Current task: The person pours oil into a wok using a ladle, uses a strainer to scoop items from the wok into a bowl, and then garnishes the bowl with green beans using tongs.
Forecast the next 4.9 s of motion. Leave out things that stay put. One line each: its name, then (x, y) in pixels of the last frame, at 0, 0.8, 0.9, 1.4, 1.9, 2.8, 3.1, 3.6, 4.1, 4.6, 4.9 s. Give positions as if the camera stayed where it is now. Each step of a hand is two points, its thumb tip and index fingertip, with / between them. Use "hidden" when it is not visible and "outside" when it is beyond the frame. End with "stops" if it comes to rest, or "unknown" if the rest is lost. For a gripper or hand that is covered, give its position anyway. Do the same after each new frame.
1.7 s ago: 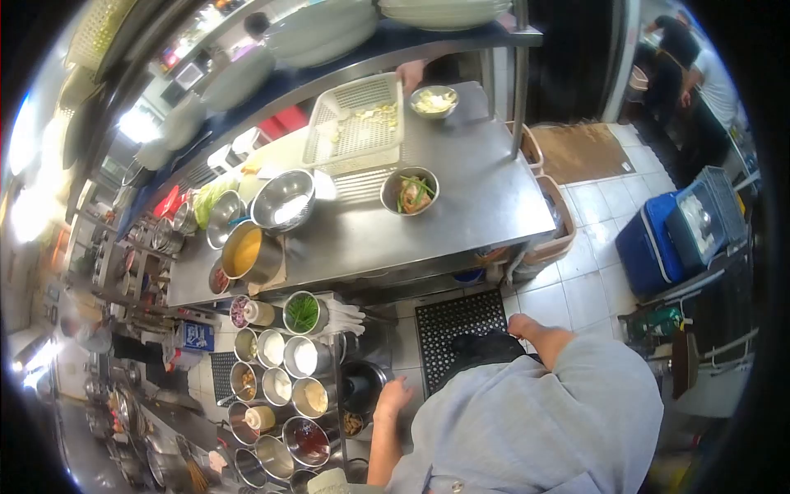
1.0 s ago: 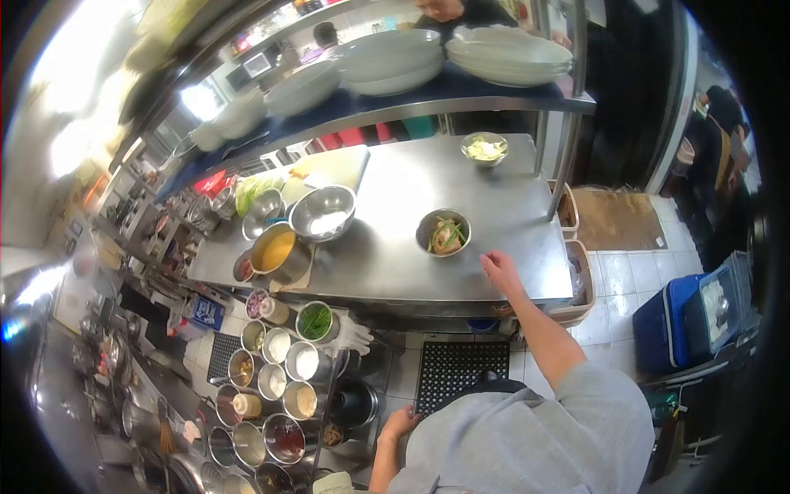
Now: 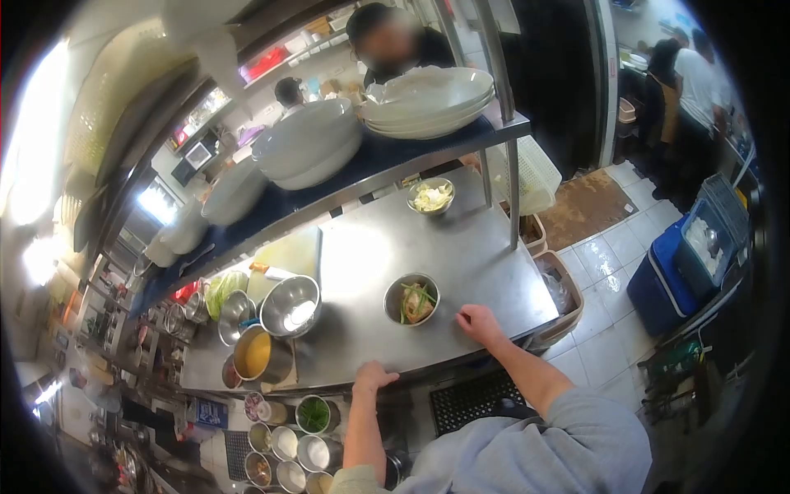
left hand: (398, 378)/(380, 375) (397, 378)/(383, 371) (398, 379)/(383, 372) (395, 378)/(382, 373) (388, 375)/(375, 369) (389, 374)/(380, 368) (390, 373)/(381, 365) (388, 363)/(384, 359) stops

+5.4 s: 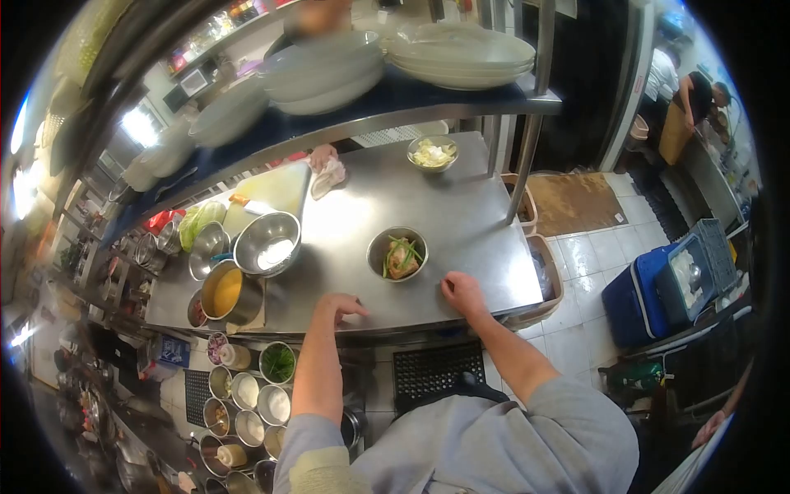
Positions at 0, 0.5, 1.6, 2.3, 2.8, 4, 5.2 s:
left hand: (368, 315)/(355, 297) (368, 317)/(353, 294) (364, 316)/(355, 309) (366, 318)/(362, 309) (367, 316)/(356, 304) (369, 324)/(356, 313) (366, 321)/(355, 297)

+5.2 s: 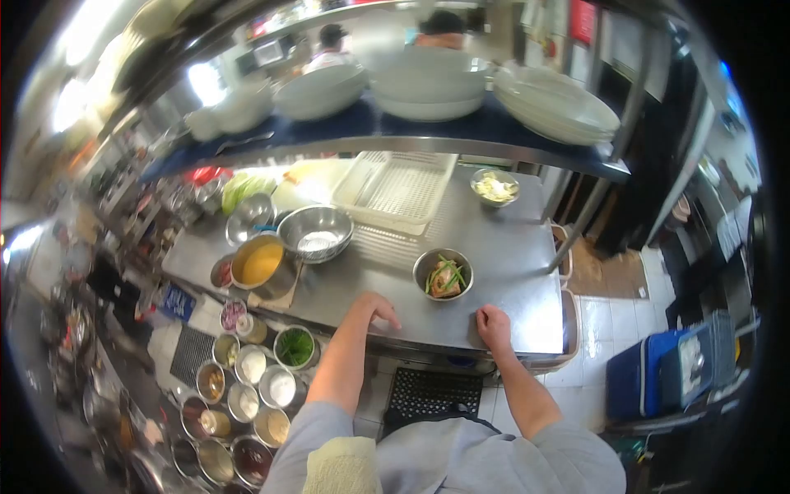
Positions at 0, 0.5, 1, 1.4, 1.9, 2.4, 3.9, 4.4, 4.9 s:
left hand: (398, 330)/(390, 305) (405, 323)/(390, 316) (399, 327)/(387, 319) (409, 338)/(393, 309) (417, 460)/(412, 457) outside outside outside outside
right hand: (480, 311)/(484, 315) (483, 316)/(486, 318) (482, 313)/(486, 317) (483, 312)/(486, 315) (476, 317)/(480, 319) (474, 315)/(479, 317) (446, 406)/(445, 406) (483, 428)/(485, 424) (474, 433)/(475, 429)

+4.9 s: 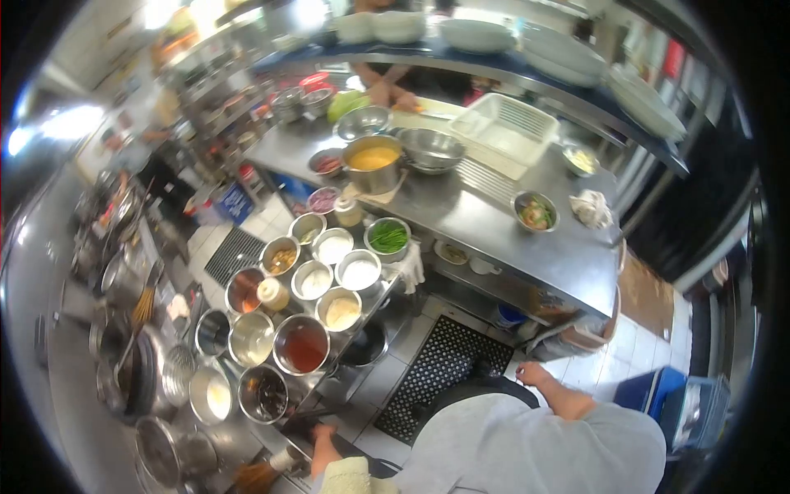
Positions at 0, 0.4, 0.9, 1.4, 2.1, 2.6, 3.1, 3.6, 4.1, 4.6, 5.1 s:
left hand: (337, 427)/(322, 426) (337, 429)/(336, 431) (336, 419)/(335, 427) (336, 421)/(334, 429) (333, 415)/(328, 424) (342, 418)/(330, 424) (412, 407)/(406, 409) (432, 347)/(420, 352) (525, 276)/(533, 256) (513, 260)/(524, 239) (514, 262)/(522, 241)
right hand: (517, 377)/(516, 375) (527, 376)/(526, 376) (526, 377)/(526, 375) (521, 377)/(519, 374) (522, 376)/(521, 375) (521, 369)/(518, 368) (519, 343)/(519, 345) (524, 307)/(521, 304) (523, 275)/(521, 272) (510, 248)/(511, 248) (511, 250)/(510, 248)

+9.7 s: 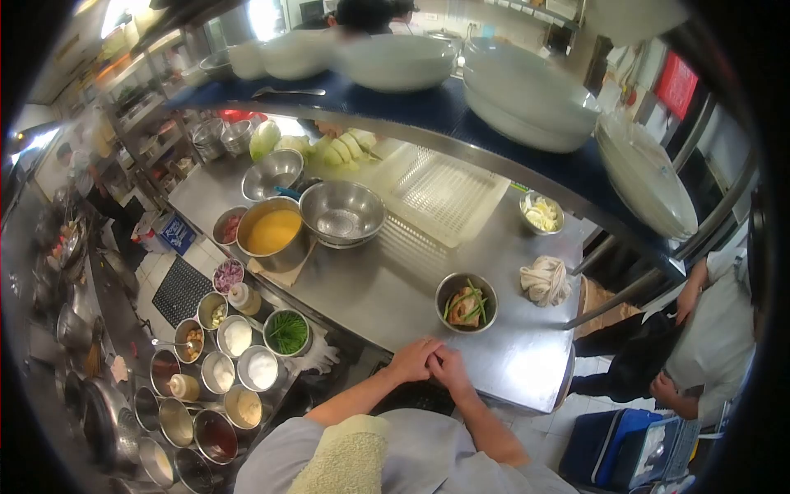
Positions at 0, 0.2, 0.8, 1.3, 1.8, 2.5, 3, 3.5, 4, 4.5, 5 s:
left hand: (431, 365)/(442, 344) (432, 363)/(443, 343) (431, 365)/(442, 343) (432, 364)/(442, 343) (433, 364)/(443, 344) (442, 346)/(434, 346) stops
right hand: (430, 355)/(431, 353) (431, 355)/(431, 353) (431, 356)/(432, 354) (432, 356)/(433, 355) (432, 355)/(433, 354) (479, 346)/(483, 360) (465, 352)/(470, 360) stops

